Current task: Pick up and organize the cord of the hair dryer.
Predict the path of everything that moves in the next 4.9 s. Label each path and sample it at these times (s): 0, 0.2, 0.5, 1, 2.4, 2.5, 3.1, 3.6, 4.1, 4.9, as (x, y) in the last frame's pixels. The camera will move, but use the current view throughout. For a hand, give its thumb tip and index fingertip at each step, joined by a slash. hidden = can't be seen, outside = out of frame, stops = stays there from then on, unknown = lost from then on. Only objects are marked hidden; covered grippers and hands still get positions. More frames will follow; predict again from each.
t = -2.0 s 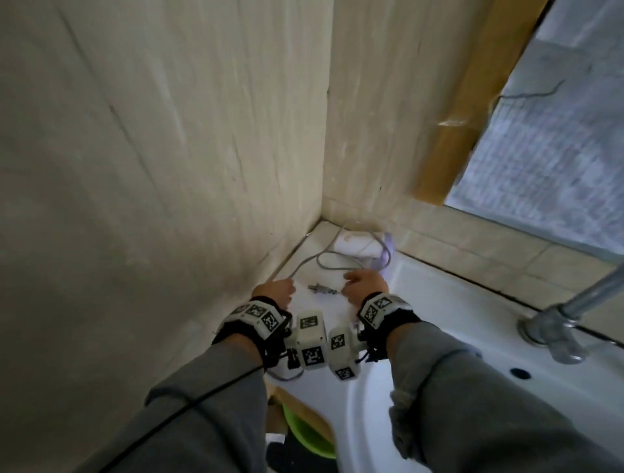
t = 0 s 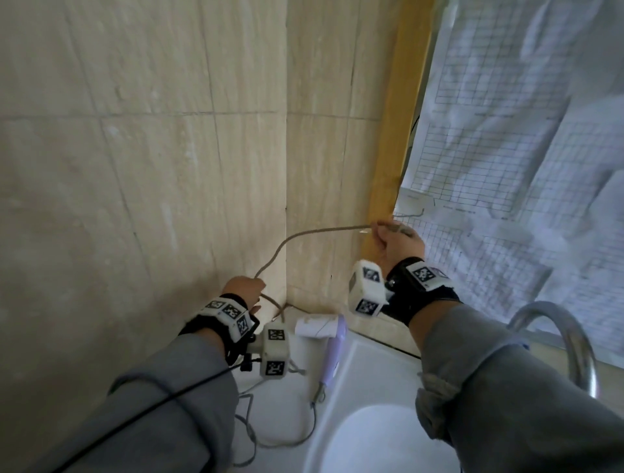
gray hair dryer cord with plug: (288, 240) (281, 223) (304, 230) (321, 238) (315, 242) (315, 242) (285, 210) (293, 218) (312, 246) (280, 220)
left hand: (262, 284)/(260, 283) (293, 278)/(295, 271) (313, 252)/(321, 248) (312, 235)/(327, 243) (315, 251)/(319, 257) (319, 252)/(324, 264) (263, 202)/(273, 208) (275, 200)/(280, 215) (303, 248)/(302, 257) (278, 219)/(282, 229)
right hand: (377, 227)/(385, 224) (353, 232)/(352, 223) (320, 243)/(329, 237) (317, 223)/(320, 241) (327, 224)/(320, 230) (326, 222)/(319, 226) (275, 319)/(268, 296) (323, 303)/(330, 319) (332, 243)/(335, 257) (284, 319)/(282, 291)

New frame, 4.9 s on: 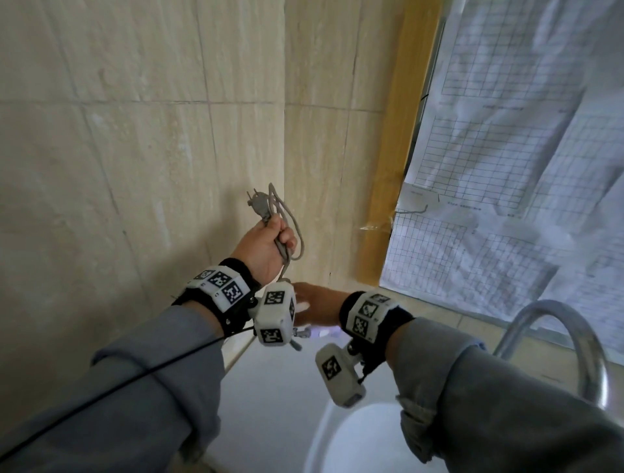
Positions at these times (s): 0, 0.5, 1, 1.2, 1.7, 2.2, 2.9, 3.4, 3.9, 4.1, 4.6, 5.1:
gray hair dryer cord with plug: (280, 216) (248, 189) (215, 190) (223, 189) (256, 197) (260, 217) (271, 237) (287, 254) (262, 245) (270, 251) (288, 248) (277, 240)
left hand: (277, 215)/(282, 227) (234, 179)/(240, 192) (194, 171)/(196, 187) (206, 173)/(210, 191) (238, 183)/(242, 201) (241, 199)/(241, 216) (268, 249)/(265, 257) (281, 263)/(283, 262) (259, 250)/(263, 254) (262, 248)/(267, 256) (286, 247)/(292, 261) (270, 235)/(273, 243)
right hand: (284, 320)/(281, 290) (348, 320)/(362, 320) (357, 320)/(374, 329) (333, 332)/(325, 324) (256, 317)/(260, 278) (286, 286)/(300, 300) (302, 267)/(310, 285) (290, 255)/(296, 261) (288, 270)/(306, 272) (313, 235)/(318, 254) (315, 237)/(301, 237) (290, 253)/(304, 248)

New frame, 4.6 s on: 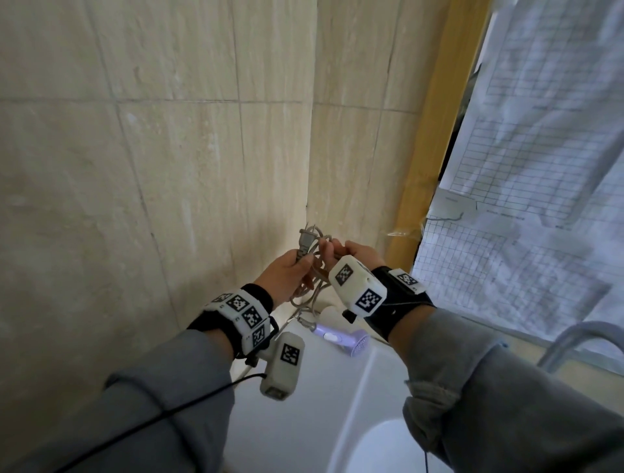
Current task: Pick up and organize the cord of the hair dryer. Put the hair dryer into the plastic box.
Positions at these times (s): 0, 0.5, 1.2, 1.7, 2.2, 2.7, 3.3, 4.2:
white and purple hair dryer: (344, 335) (344, 335) (344, 335) (349, 332) (346, 351) (361, 412) hidden (330, 380)
gray hair dryer cord with plug: (314, 254) (303, 245) (313, 254) (302, 228) (306, 198) (328, 159) (340, 131) (328, 237)
left hand: (313, 253)/(318, 267) (295, 240)/(300, 248) (298, 239)/(295, 258) (281, 211)/(284, 230) (276, 178)/(280, 198) (294, 131)/(300, 154) (301, 97)/(307, 123) (317, 240)/(314, 249)
right hand: (341, 243)/(328, 243) (315, 259)/(329, 253) (307, 264)/(317, 247) (289, 297)/(288, 297) (310, 329)/(300, 309) (304, 349)/(298, 337) (281, 358)/(266, 343) (332, 244)/(349, 260)

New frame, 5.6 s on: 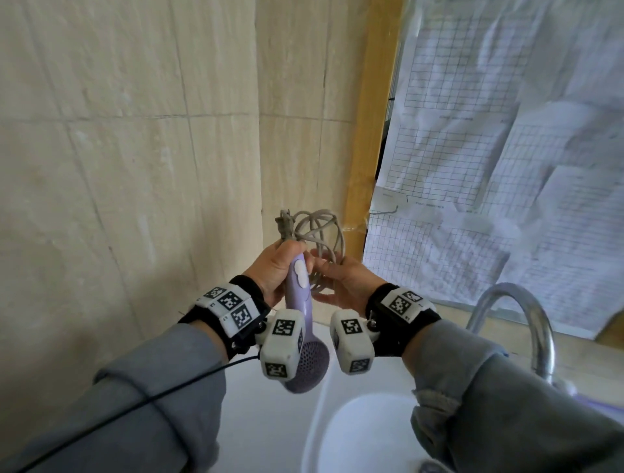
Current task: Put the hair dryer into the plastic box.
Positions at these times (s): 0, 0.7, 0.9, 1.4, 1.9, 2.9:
white and purple hair dryer: (305, 332) (362, 345) (405, 344) outside outside outside
gray hair dryer cord with plug: (317, 234) (377, 230) (419, 216) outside outside outside
left hand: (305, 246)/(306, 265) (381, 240)/(389, 250) (442, 232)/(450, 243) outside outside outside
right hand: (307, 261)/(306, 257) (335, 304)/(356, 272) (379, 294)/(402, 263) outside outside outside

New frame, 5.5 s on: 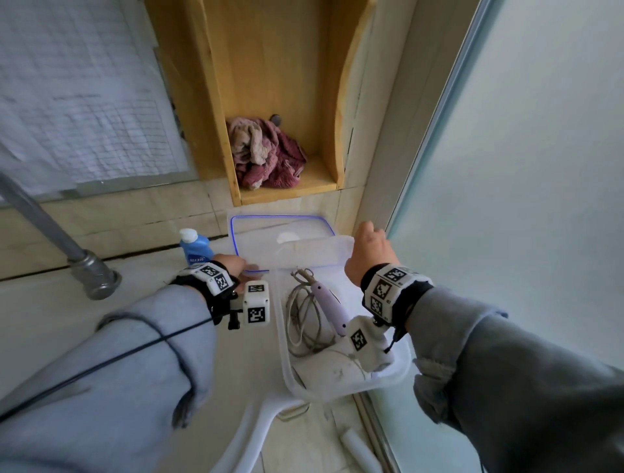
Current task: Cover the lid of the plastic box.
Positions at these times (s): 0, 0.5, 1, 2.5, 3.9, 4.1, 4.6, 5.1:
clear plastic box: (336, 322) (340, 328) (347, 334) (299, 378) (299, 378) (299, 378) (301, 331) (304, 265)
clear lid with blue rim: hidden (285, 239) (272, 253) (238, 313) (302, 309) (305, 316) (300, 290) (299, 239)
right hand: (358, 258)/(360, 239) (372, 278)/(374, 269) (374, 285)/(385, 272) (318, 249)/(306, 277) (333, 316)/(349, 304) (337, 325)/(346, 328) (348, 296)/(356, 300) (342, 225)/(342, 238)

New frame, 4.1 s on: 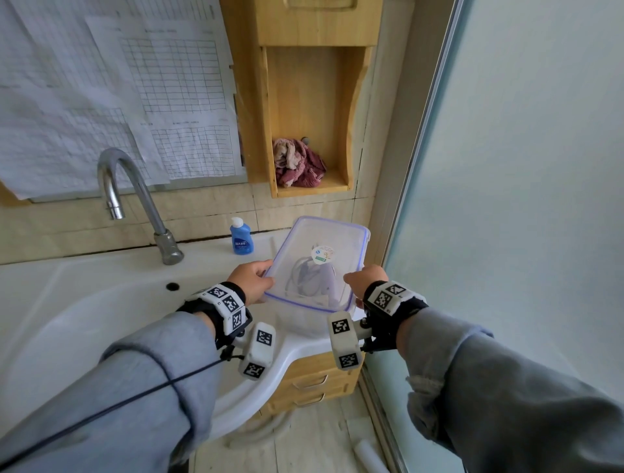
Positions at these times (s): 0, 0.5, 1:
clear plastic box: (314, 297) (314, 272) (319, 235)
clear lid with blue rim: (318, 263) (316, 251) (317, 223)
left hand: (273, 279)/(273, 261) (286, 277)/(278, 279) (296, 243)/(289, 246)
right hand: (341, 275)/(349, 281) (351, 260)/(359, 268) (350, 214)/(351, 227)

